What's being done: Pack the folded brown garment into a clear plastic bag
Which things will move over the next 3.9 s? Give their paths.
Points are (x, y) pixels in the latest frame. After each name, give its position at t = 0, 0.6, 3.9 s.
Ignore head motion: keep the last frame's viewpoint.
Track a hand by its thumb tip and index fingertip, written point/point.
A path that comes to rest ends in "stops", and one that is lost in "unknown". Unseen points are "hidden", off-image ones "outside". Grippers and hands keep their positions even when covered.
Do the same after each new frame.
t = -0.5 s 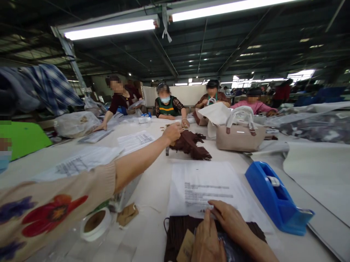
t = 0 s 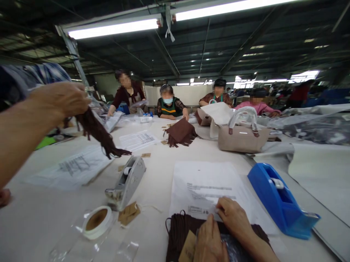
translucent printed plastic bag: (211, 193) (206, 192) (190, 195)
right hand: (222, 210)/(218, 211) (225, 187)/(224, 187) (214, 207)/(209, 207)

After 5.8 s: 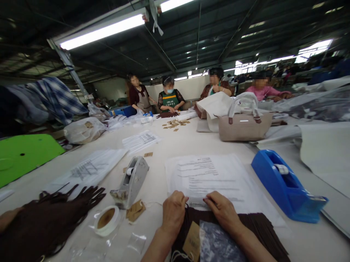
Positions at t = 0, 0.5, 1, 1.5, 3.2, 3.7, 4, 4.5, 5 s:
translucent printed plastic bag: (203, 180) (203, 180) (203, 180) (206, 180) (185, 182) (180, 176) (180, 176) (186, 183) (182, 183)
left hand: (184, 198)/(184, 204) (197, 203)/(196, 203) (190, 198)/(193, 200) (167, 190)/(171, 189) (150, 180)/(150, 186) (31, 239)/(52, 234) (39, 235)/(51, 231) (150, 174)/(155, 184) (150, 169)/(155, 172)
right hand: (206, 199)/(208, 203) (209, 202)/(211, 205) (206, 198)/(210, 206) (211, 201)/(210, 203) (222, 197)/(219, 192) unknown

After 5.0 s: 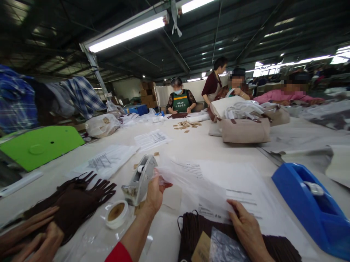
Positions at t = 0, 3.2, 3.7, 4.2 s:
left hand: (161, 170)/(165, 173) (170, 196)/(173, 192) (159, 198)/(148, 189) (173, 206)/(171, 190)

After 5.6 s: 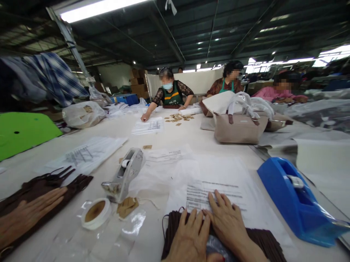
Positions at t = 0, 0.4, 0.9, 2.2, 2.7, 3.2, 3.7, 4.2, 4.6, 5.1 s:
left hand: (225, 261)/(210, 218) outside/(210, 220) outside/(209, 220) (200, 202)/(204, 200) (204, 211)/(204, 206) (201, 201)/(201, 203) (205, 211)/(202, 199) (198, 202)/(199, 207) (195, 198)/(197, 202) (201, 199)/(201, 206)
right hand: (209, 212)/(209, 195) (206, 201)/(207, 186) (210, 188)/(209, 192) (213, 186)/(215, 196) (218, 186)/(216, 190) (209, 198)/(212, 193) (210, 193)/(212, 198) (213, 191)/(211, 195) (216, 204)/(213, 207) (213, 207)/(212, 206)

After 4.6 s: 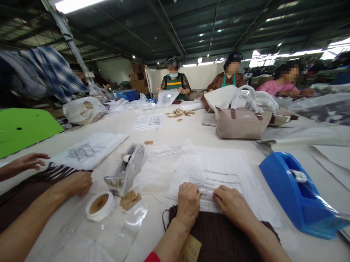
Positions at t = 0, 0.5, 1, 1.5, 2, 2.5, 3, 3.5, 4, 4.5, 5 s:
translucent printed plastic bag: (213, 179) (211, 181) (210, 178) (212, 179) (212, 179) (204, 180) (203, 178) (188, 191) (184, 204) (207, 180) (197, 173)
left hand: (197, 192)/(198, 196) (202, 192)/(202, 200) (202, 192)/(202, 200) (210, 199)/(207, 199) (206, 192)/(203, 197) (180, 172)/(182, 175) (207, 186)/(206, 195) (158, 193)/(160, 192) (135, 209)/(138, 202) (169, 150)/(172, 151) (226, 213)/(216, 192)
right hand: (217, 198)/(215, 200) (215, 200)/(214, 199) (216, 211)/(215, 203) (219, 198)/(222, 202) (220, 195)/(220, 198) (231, 196)/(224, 190) (224, 199)/(215, 193) (232, 195)/(225, 176) (219, 204)/(213, 202) (244, 190)/(244, 185) (234, 193)/(227, 194)

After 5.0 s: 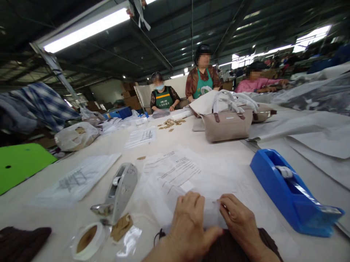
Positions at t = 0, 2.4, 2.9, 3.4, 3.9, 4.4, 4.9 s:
translucent printed plastic bag: (185, 186) (190, 186) (198, 179) (193, 185) (195, 181) (200, 185) (203, 187)
left hand: (217, 227)/(205, 204) (196, 213)/(200, 206) (179, 203)/(185, 194) (155, 200)/(160, 202) (159, 207)/(158, 202) (161, 209)/(164, 215) (158, 214)/(160, 225)
right hand: (223, 201)/(218, 204) (218, 209)/(215, 212) unknown

